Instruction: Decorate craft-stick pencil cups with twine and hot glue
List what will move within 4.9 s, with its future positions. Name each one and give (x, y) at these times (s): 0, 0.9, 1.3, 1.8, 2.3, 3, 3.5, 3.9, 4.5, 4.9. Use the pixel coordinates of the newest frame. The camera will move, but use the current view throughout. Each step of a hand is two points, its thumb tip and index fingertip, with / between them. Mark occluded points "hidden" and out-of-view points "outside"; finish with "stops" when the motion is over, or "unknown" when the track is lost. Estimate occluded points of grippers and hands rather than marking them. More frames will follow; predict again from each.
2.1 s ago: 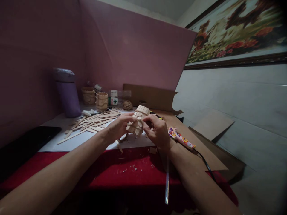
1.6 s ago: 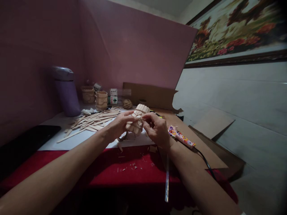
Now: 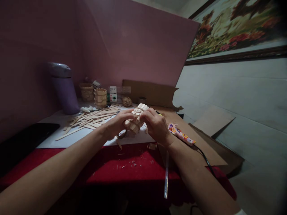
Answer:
craft-stick pencil cup: (137, 118) (137, 119) (137, 119) (137, 118) (131, 112) (132, 111) (135, 113) stops
length of jute twine: (139, 117) (138, 117) (138, 117) (138, 117) (142, 114) (142, 113) (144, 112) (143, 112) (143, 111) (146, 108)
left hand: (139, 118)/(142, 114) (138, 121)/(143, 113) (138, 119)/(143, 112) (137, 120)/(141, 111) (132, 113)/(134, 108) (130, 111)/(133, 106) (134, 114)/(137, 108) (135, 114)/(139, 107) (134, 114)/(138, 107) (128, 111)/(139, 111)
right hand: (144, 117)/(140, 120) (141, 118)/(139, 121) (141, 119)/(140, 122) (142, 118)/(139, 119) (143, 110)/(144, 114) (143, 112)/(143, 115) (145, 110)/(145, 112) (143, 112)/(143, 114) (144, 111)/(145, 110) (149, 108)/(149, 108)

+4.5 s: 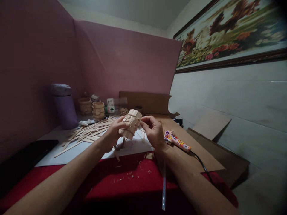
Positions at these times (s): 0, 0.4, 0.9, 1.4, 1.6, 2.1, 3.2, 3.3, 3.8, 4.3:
left hand: (130, 125)/(133, 118) (124, 123)/(134, 122) (124, 123)/(136, 123) (131, 125)/(131, 114) (131, 127)/(131, 115) (132, 128)/(132, 116) (134, 130)/(133, 118) (134, 130)/(133, 118) (134, 128)/(133, 118) (132, 125)/(129, 116)
right hand: (139, 121)/(140, 121) (143, 119)/(143, 119) (143, 120)/(144, 118) (141, 121)/(142, 119) (141, 123)/(139, 122) (142, 123)/(140, 124) (142, 126)/(138, 127) (142, 127)/(137, 127) (141, 121)/(139, 124) (143, 122)/(144, 122)

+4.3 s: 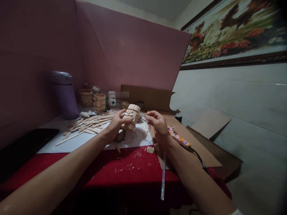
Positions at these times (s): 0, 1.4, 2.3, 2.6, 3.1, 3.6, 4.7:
craft-stick pencil cup: (131, 118) (139, 126) (139, 126) (139, 126) (139, 126) hidden (131, 116)
length of jute twine: (143, 117) (150, 114) (139, 117) (138, 118) (141, 116) (153, 112) (142, 114)
left hand: (134, 118)/(131, 110) (142, 119)/(139, 125) (131, 117)/(132, 120) (136, 121)/(136, 124) (129, 114)/(130, 117) unknown
right hand: (145, 116)/(147, 116) (152, 108)/(156, 113) (145, 114)/(146, 111) (141, 119)/(138, 113) (144, 115)/(143, 121) (152, 110)/(151, 114) (146, 118)/(143, 113)

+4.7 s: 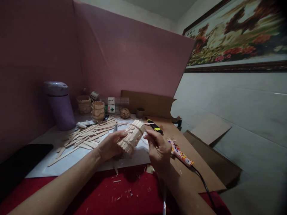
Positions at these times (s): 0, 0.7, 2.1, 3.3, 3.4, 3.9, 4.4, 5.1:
length of jute twine: (143, 133) (137, 131) (136, 134) (135, 136) (134, 136) (138, 131) (141, 132) (138, 138)
left hand: (128, 134)/(134, 133) (127, 130)/(133, 130) (134, 134)/(137, 132) (135, 137)/(139, 135) (135, 138)/(140, 135) (131, 137)/(136, 130) (129, 134)/(133, 128) (133, 137)/(129, 123)
right hand: (148, 136)/(144, 132) (141, 133)/(136, 134) (141, 136)/(136, 139) (141, 136)/(134, 139) (140, 136)/(134, 139) (144, 135)/(138, 130) (143, 133)/(142, 136) (137, 134)/(139, 137)

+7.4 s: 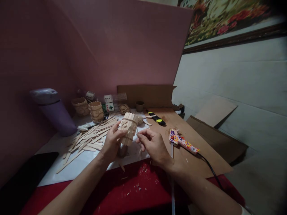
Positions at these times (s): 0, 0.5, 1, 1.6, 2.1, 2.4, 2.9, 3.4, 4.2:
left hand: (128, 130)/(127, 121) (133, 134)/(128, 121) (134, 137)/(122, 116) (133, 133)/(125, 121) (133, 132)/(129, 124) (133, 132)/(129, 124) (133, 132)/(129, 123) (132, 131)/(130, 124) (130, 130)/(133, 126)
right hand: (137, 133)/(137, 138) (137, 132)/(140, 135) (136, 133)/(140, 135) (138, 131)/(141, 133) stops

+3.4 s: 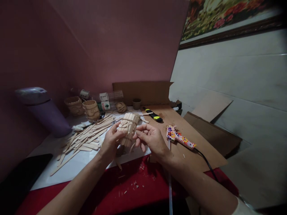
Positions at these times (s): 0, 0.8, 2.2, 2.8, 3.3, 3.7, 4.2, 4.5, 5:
length of jute twine: (135, 133) (136, 129) (138, 129) (137, 128) (138, 128) (138, 129) (138, 128) (138, 128) (136, 130)
right hand: (133, 129)/(137, 131) (136, 128)/(137, 130) (139, 130)/(138, 132) (139, 128)/(138, 132) (139, 129)/(138, 131) (139, 128)/(138, 131) (140, 128)/(138, 131) (139, 128)/(138, 132) (138, 129)/(138, 133)

